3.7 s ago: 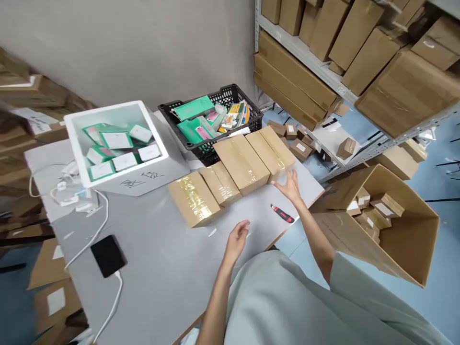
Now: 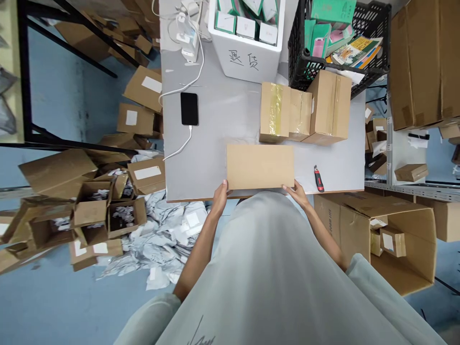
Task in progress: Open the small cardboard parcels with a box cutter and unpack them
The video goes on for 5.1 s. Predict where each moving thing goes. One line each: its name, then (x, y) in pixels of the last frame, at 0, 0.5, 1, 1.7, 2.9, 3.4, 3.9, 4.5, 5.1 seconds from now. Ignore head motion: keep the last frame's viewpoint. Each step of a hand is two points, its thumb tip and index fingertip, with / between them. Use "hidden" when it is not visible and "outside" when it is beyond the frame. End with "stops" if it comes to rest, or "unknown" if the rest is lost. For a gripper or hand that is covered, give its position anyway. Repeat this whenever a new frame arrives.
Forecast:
long taped cardboard parcel: (260, 167) (259, 170) (259, 168) (259, 174) (258, 166) (271, 163) (275, 163) (264, 162) (268, 163)
left hand: (223, 178)/(233, 179) (228, 173)/(227, 170) (221, 175)/(232, 177) (221, 171)/(230, 172) (227, 164)/(231, 169) (234, 155)/(241, 163) (251, 158)/(253, 156) (238, 159)/(238, 158) (235, 155)/(240, 160)
right hand: (283, 185)/(283, 177) (288, 169)/(287, 167) (280, 188)/(283, 175) (288, 169)/(286, 170) (288, 164)/(287, 171) (307, 159)/(304, 161) (305, 163)/(298, 154) (293, 156)/(279, 156) (288, 165)/(291, 150)

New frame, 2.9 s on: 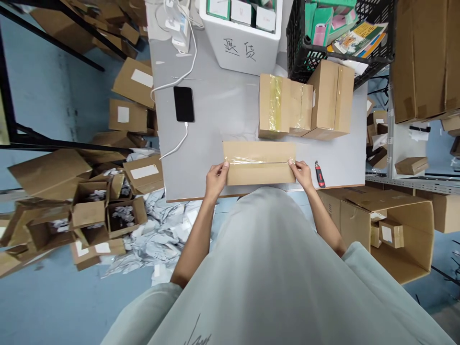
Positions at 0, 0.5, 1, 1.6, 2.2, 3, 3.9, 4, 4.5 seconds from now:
long taped cardboard parcel: (259, 163) (272, 160) (276, 161) (265, 160) (269, 160) (287, 162) (255, 172) stops
left hand: (227, 162)/(230, 166) (233, 153)/(240, 160) (252, 156)/(253, 154) (238, 157)/(238, 155) (235, 152)/(239, 158) (255, 150)/(259, 156) (227, 169)/(224, 164) (226, 167)/(220, 161) (248, 131)/(235, 117)
right hand: (289, 160)/(288, 168) (308, 155)/(305, 157) (308, 160)/(300, 150) (295, 153)/(280, 153) (290, 162)/(292, 146) (317, 166)/(318, 153) (287, 165)/(283, 157) (289, 163)/(287, 156) (323, 138)/(330, 133)

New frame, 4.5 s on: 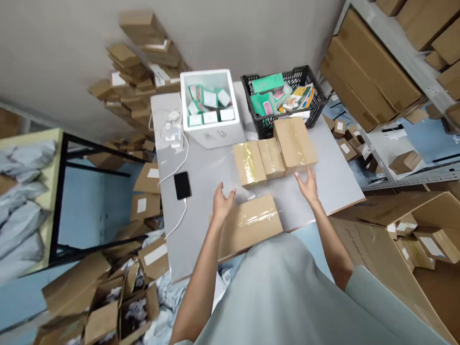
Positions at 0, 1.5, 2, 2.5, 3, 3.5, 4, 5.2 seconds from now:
small cardboard parcel with yellow tape: (249, 164) (278, 153) stops
small cardboard parcel with clear tape: (271, 157) (301, 146) (298, 144) stops
larger taped cardboard parcel: (295, 144) (326, 134) (318, 130) stops
red and black box cutter: (315, 202) (315, 202) (313, 199) (287, 192) (222, 240) (216, 243) (208, 246) (287, 208)
left hand: (233, 190)/(222, 183) (274, 160)/(265, 158) (222, 221)/(208, 218) (231, 236)/(217, 221) (226, 241)/(219, 222) (228, 240)/(220, 222) stops
right hand: (296, 174)/(305, 165) (334, 148)/(343, 148) (314, 206)/(317, 197) (290, 195)/(288, 188) (231, 238)/(234, 230) (227, 239)/(233, 233) (226, 235)/(232, 233) (294, 209)/(297, 206)

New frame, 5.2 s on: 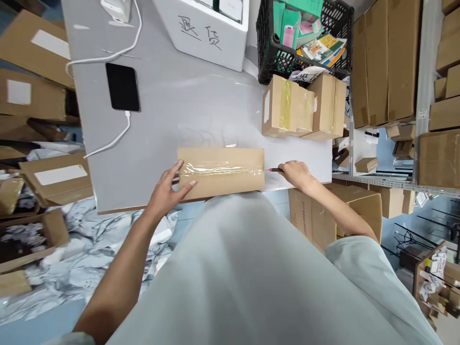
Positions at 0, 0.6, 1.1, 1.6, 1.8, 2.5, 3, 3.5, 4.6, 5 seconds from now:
long taped cardboard parcel: (221, 172) (222, 171) (226, 169) (226, 168) (226, 168) (225, 171) (235, 174) (229, 175) (264, 160) (269, 159)
red and black box cutter: (277, 170) (266, 173) (231, 172) (212, 172) (213, 173) (254, 171) (280, 179) (300, 179) (300, 143) (306, 160)
left hand: (196, 181)/(182, 161) (215, 177)/(216, 174) (212, 179)/(211, 170) (209, 179)/(206, 166) (209, 178)/(206, 166) (211, 180)/(212, 172) (219, 181)/(220, 177) (214, 181)/(217, 177) unknown
right hand: (280, 173)/(282, 172) (268, 176)/(265, 173) (237, 174)/(238, 172) (223, 175)/(227, 173) (224, 176)/(226, 175) (264, 173)/(266, 174) (284, 183)/(285, 184) (297, 181)/(297, 183) (296, 145)/(294, 142) (301, 163)/(299, 154)

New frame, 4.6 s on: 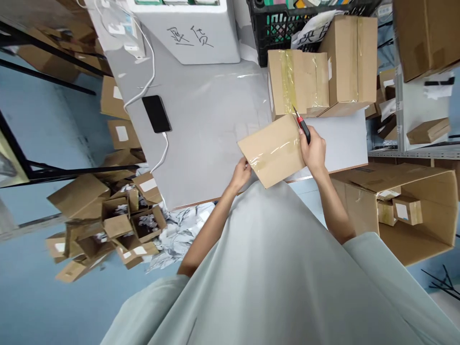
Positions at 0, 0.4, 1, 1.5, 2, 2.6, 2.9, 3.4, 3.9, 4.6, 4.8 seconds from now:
long taped cardboard parcel: (273, 151) (272, 151) (271, 150) (266, 153) (273, 153) (275, 152) (273, 148) (250, 159) (234, 164) (230, 166) (228, 166)
red and black box cutter: (303, 127) (311, 146) (264, 175) (257, 174) (263, 181) (273, 192) (310, 180) (298, 164) (283, 166) (273, 175) (272, 173)
right hand: (302, 129)/(302, 125) (306, 152)/(306, 139) (264, 183)/(260, 163) (256, 185)/(259, 161) (269, 197)/(269, 176) (281, 209)/(278, 189) (306, 184)/(310, 169) (286, 167)/(292, 174) (277, 171)/(278, 171) (272, 180)/(273, 163) (270, 179)/(274, 162)

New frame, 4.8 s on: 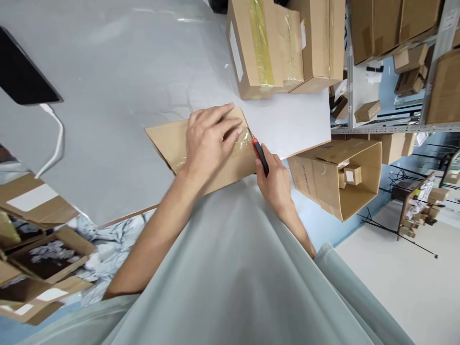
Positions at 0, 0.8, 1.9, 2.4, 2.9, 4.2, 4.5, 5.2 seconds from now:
long taped cardboard parcel: (205, 150) (202, 150) (212, 153) (202, 156) (175, 161) (231, 147) stops
red and black box cutter: (259, 155) (259, 154) (284, 149) (246, 138) hidden (220, 161) (221, 160) (208, 163)
left hand: (245, 130)/(242, 131) (244, 129)/(239, 128) (240, 133)/(235, 114) (179, 147)/(155, 127) (131, 183)/(106, 163) (200, 168)/(200, 168) stops
right hand: (259, 162)/(259, 143) (258, 160)/(260, 141) (278, 154)/(277, 163) (237, 137)/(242, 144) unknown

